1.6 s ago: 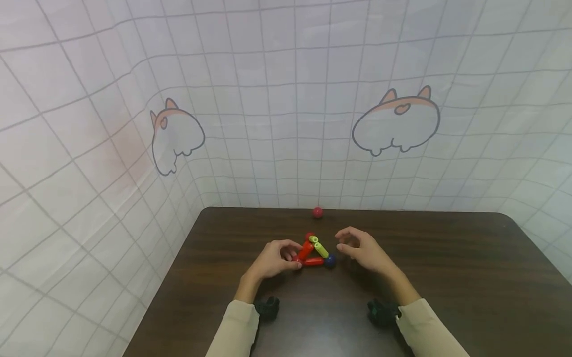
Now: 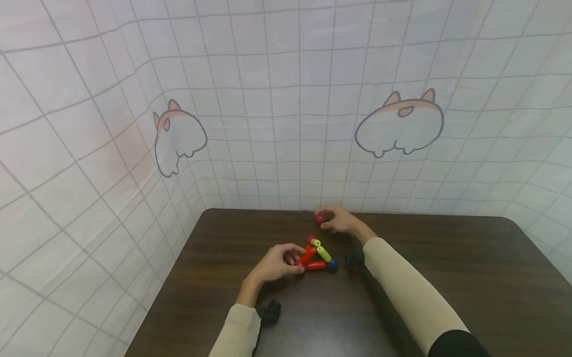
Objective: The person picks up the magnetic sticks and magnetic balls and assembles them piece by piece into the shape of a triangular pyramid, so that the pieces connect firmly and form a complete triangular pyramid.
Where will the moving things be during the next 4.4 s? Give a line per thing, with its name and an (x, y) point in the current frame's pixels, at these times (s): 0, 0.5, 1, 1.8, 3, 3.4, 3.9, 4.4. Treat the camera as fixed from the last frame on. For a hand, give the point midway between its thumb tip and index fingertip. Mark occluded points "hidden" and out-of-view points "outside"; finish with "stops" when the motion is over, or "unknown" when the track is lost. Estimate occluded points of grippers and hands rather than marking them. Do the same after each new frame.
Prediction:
red magnetic ball: (320, 218) (334, 232) (335, 229) (315, 241) stops
right hand: (317, 219) (329, 231) (328, 228) (309, 239) (311, 241) (311, 241) (312, 242) (319, 242)

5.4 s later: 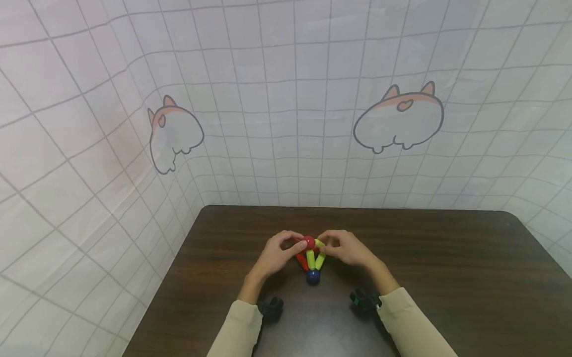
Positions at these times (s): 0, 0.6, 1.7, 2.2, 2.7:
red magnetic ball: (309, 242) (312, 241) (317, 237) (321, 228) hidden
magnetic stick and ball pyramid frame: (311, 257) (313, 257) (317, 252) (321, 244) hidden
right hand: (316, 244) (317, 244) (327, 239) (328, 236) unknown

